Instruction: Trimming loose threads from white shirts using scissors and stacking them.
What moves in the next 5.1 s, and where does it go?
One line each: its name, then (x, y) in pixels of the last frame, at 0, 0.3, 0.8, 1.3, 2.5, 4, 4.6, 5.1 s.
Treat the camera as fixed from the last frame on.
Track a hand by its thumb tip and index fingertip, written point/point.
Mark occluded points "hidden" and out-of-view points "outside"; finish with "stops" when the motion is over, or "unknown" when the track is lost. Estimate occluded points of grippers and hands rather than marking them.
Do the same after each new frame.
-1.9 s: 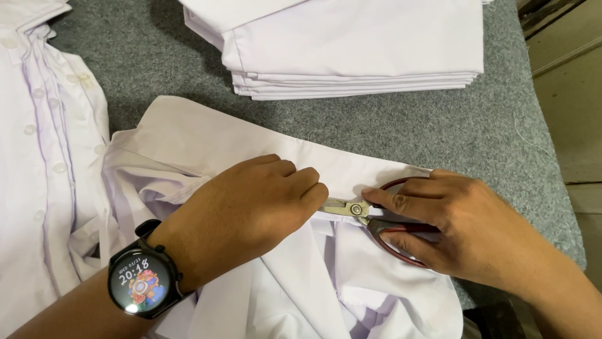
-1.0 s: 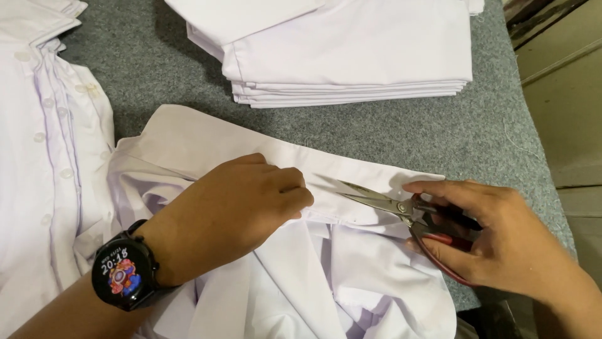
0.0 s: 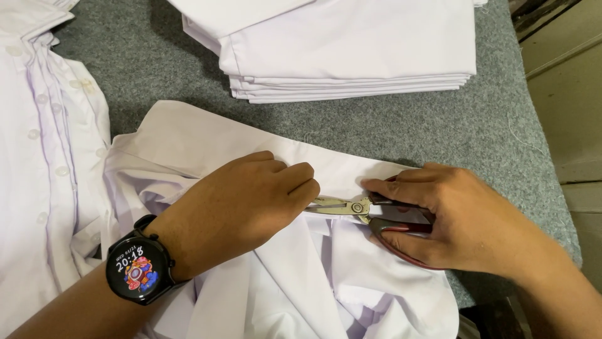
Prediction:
red-handled scissors: (370, 211) (361, 208) (353, 206) (352, 208) (506, 183) (505, 190) stops
white collared shirt: (290, 252) (290, 252) (289, 251) (290, 251) (296, 239) (289, 217) (285, 241) (288, 255)
left hand: (287, 191)/(286, 214) (282, 189)/(281, 214) (288, 192)/(285, 213) (290, 192)/(288, 210) (293, 181)/(284, 122) (286, 176)/(281, 143) (284, 165)/(280, 152) (298, 187)/(271, 208)
right hand: (374, 239)/(359, 186) (366, 236)/(349, 184) (360, 235)/(343, 181) (359, 236)/(343, 182) (501, 196)/(503, 155) unknown

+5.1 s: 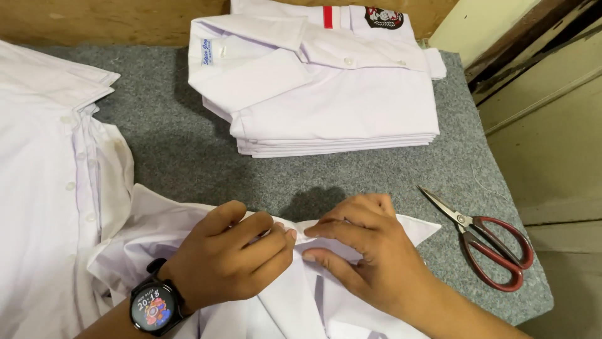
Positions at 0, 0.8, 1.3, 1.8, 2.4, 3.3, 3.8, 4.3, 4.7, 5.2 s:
red-handled scissors: (477, 234) (477, 234) (476, 231) (518, 209) (344, 312) (362, 329) (356, 330) (357, 306) (353, 290) (340, 277)
white collared shirt: (287, 292) (292, 288) (287, 286) (280, 301) (240, 314) (247, 323) (245, 324) (244, 319) (251, 313) (249, 315)
left hand: (296, 233)/(273, 251) (306, 230)/(305, 232) (296, 216)/(298, 218) (284, 259)/(276, 265) (276, 269)/(261, 280) (257, 294)/(256, 283) (263, 280)/(247, 292) (261, 271)/(254, 282) (266, 262)/(261, 268) (264, 260)/(251, 268)
right hand: (307, 258)/(308, 235) (324, 229)/(324, 224) (501, 271)/(506, 229) (517, 241)/(527, 191) outside/(322, 307) outside/(359, 304) (360, 332)/(356, 303) (362, 338)/(348, 291) (366, 318)/(341, 276) (340, 306)/(325, 279)

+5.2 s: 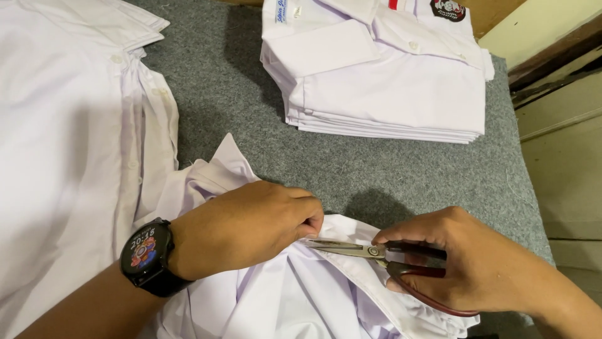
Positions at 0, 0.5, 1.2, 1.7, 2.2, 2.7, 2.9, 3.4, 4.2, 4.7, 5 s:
red-handled scissors: (388, 255) (371, 251) (366, 248) (364, 248) (362, 248) (360, 247) (359, 249) (354, 245) (403, 241) (476, 217) (494, 219)
white collared shirt: (293, 281) (297, 281) (298, 279) (296, 280) (296, 281) (297, 281) (296, 282) (297, 282) (294, 272) (320, 275) (326, 269)
left hand: (310, 230)/(297, 236) (313, 232)/(301, 238) (310, 231)/(306, 237) (308, 230)/(309, 237) (312, 230)/(307, 236) (311, 230)/(306, 237) (310, 232)/(307, 237) (311, 229)/(308, 235) (317, 205)/(310, 213) (373, 195)/(366, 203) (458, 172)/(458, 152)
right hand: (386, 283)/(370, 256) (372, 276)/(352, 246) (368, 271)/(346, 240) (362, 274)/(344, 239) (359, 273)/(342, 239) (360, 271)/(340, 235) (357, 275)/(341, 239) (351, 270)/(336, 236) (398, 267)/(386, 231) (493, 240)/(494, 198) (473, 230)/(480, 181)

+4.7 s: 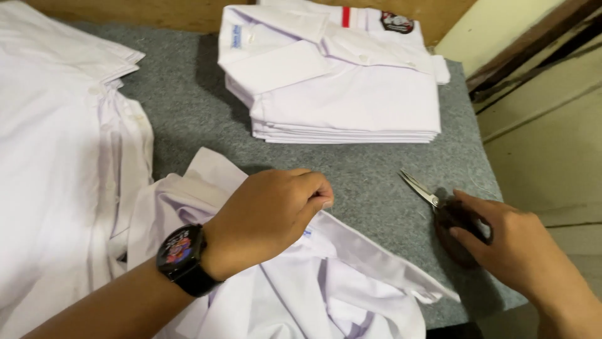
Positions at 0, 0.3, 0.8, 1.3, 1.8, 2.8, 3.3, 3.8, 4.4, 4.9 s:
white collared shirt: (287, 273) (293, 267) (287, 270) (294, 266) (298, 264) (322, 274) (282, 280) (255, 304) (293, 274) (298, 272)
left hand: (326, 194)/(325, 202) (407, 168)/(409, 151) (212, 198)/(187, 168) (204, 189)/(158, 135) (182, 184)/(131, 121) (214, 232)/(212, 175) (220, 251)/(214, 196) (224, 254)/(209, 209) (231, 255)/(146, 173) (204, 235)/(144, 171)
right hand: (457, 232)/(455, 192) (426, 222)/(433, 176) (389, 245)/(415, 180) (413, 222)/(409, 207) (430, 216)/(436, 209) (450, 209)/(457, 181) (340, 226)/(341, 190) (231, 254)/(235, 238) (452, 188)/(427, 206) (455, 217)/(463, 191)

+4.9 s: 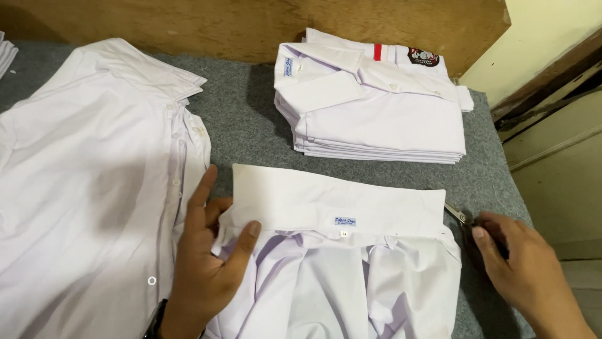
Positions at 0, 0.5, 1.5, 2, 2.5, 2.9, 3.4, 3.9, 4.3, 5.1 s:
red-handled scissors: (467, 224) (477, 242) (379, 184) (386, 173) (380, 180) (361, 185) (383, 171) (373, 192) (382, 189) (383, 182)
white collared shirt: (337, 264) (357, 263) (361, 229) (355, 218) (353, 216) (349, 226) (343, 221) (340, 225) (341, 224) (346, 220)
left hand: (257, 228)/(214, 172) (275, 213)/(258, 197) (345, 211)/(339, 193) (351, 213)/(340, 195) (341, 203)/(346, 185) (346, 207)/(346, 197) (341, 201)/(337, 201) (336, 207)/(329, 183) (337, 202)/(332, 203) (337, 201)/(338, 201)
right hand: (480, 236)/(488, 212) (484, 275)/(493, 238) (356, 194)/(362, 164) (353, 182)/(364, 165) (350, 188)/(357, 173) (342, 190)/(343, 177) (345, 184)/(360, 162) (338, 203)/(356, 183) (339, 194)/(365, 179) (348, 186)/(366, 170)

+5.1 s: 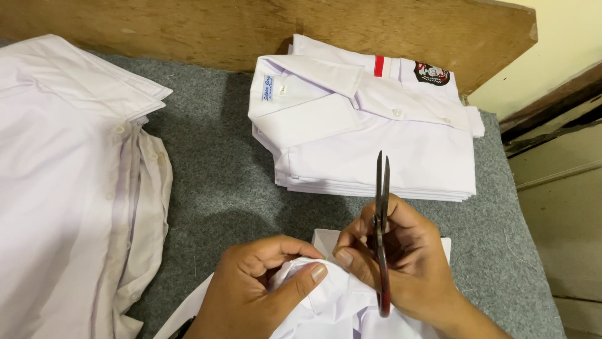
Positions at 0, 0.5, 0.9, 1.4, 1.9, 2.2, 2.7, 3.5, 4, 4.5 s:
red-handled scissors: (381, 233) (392, 245) (384, 266) (380, 271) (380, 269) (381, 272) (379, 278) (378, 277) (377, 279) (408, 236)
white collared shirt: (334, 303) (336, 300) (338, 308) (340, 315) (340, 316) (341, 317) (342, 322) (341, 320) (341, 321) (345, 308)
left hand: (323, 271)/(325, 268) (311, 262)/(316, 256) (323, 281)/(327, 271) (324, 288)/(333, 278) (326, 287)/(339, 273) (326, 290)/(324, 264) (327, 296)/(324, 289) (319, 293)/(304, 273) (324, 293)/(301, 275) (324, 286)/(301, 271)
right hand: (338, 256)/(361, 236) (370, 271)/(351, 209) (373, 283)/(348, 232) (371, 284)/(343, 241) (371, 281)/(344, 240) (378, 284)/(346, 243) (382, 281)/(344, 250) (380, 280)/(345, 249) (381, 279)/(344, 249) (378, 250)/(369, 204)

